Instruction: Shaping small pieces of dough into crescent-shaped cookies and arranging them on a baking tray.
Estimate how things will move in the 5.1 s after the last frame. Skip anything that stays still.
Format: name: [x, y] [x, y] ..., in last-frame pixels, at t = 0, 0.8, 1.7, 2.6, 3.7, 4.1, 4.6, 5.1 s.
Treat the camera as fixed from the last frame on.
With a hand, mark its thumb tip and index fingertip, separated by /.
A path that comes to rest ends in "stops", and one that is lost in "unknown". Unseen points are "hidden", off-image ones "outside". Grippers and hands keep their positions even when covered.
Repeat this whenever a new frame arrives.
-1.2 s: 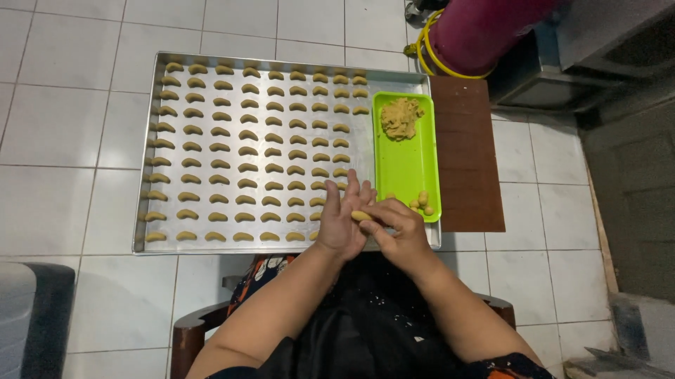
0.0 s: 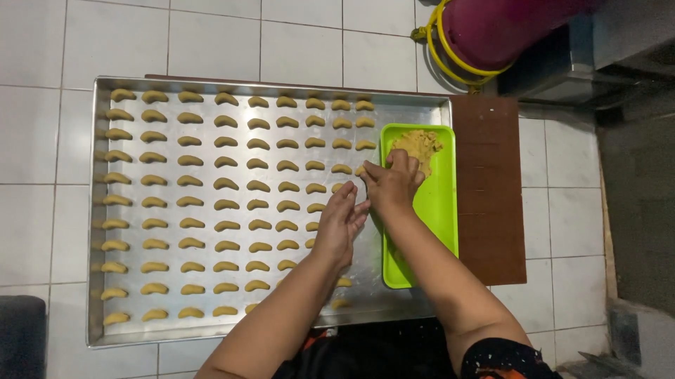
left hand: [351, 194]/[348, 184] [357, 213]/[359, 201] [276, 323]/[359, 301] [258, 283]/[338, 277] [234, 306]/[318, 273] [232, 304]/[311, 253] [237, 277]/[327, 251] [238, 274]/[308, 242]
right hand: [364, 175]/[366, 167] [396, 259]/[395, 248] [308, 358]/[336, 259] [289, 305]/[297, 260] [304, 273]/[333, 233] [286, 307]/[331, 231] [262, 352]/[298, 248] outside/[273, 281]

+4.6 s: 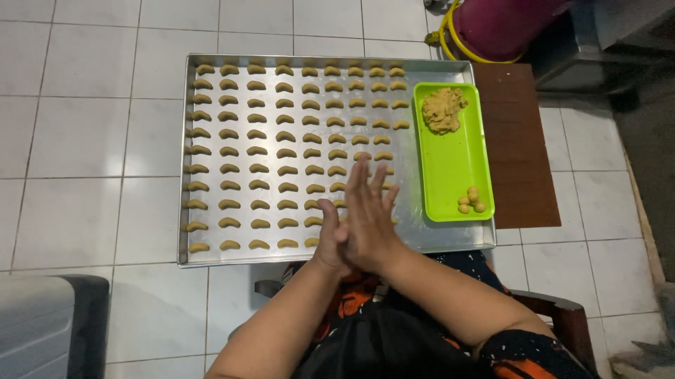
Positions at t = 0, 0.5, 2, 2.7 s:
left hand: [309, 184]/[377, 178] [307, 188]/[360, 170] [299, 200]/[359, 174] [303, 202]/[356, 179]
right hand: [335, 239]/[356, 164] [322, 274]/[338, 190] [358, 222]/[377, 162] [339, 283]/[342, 189]

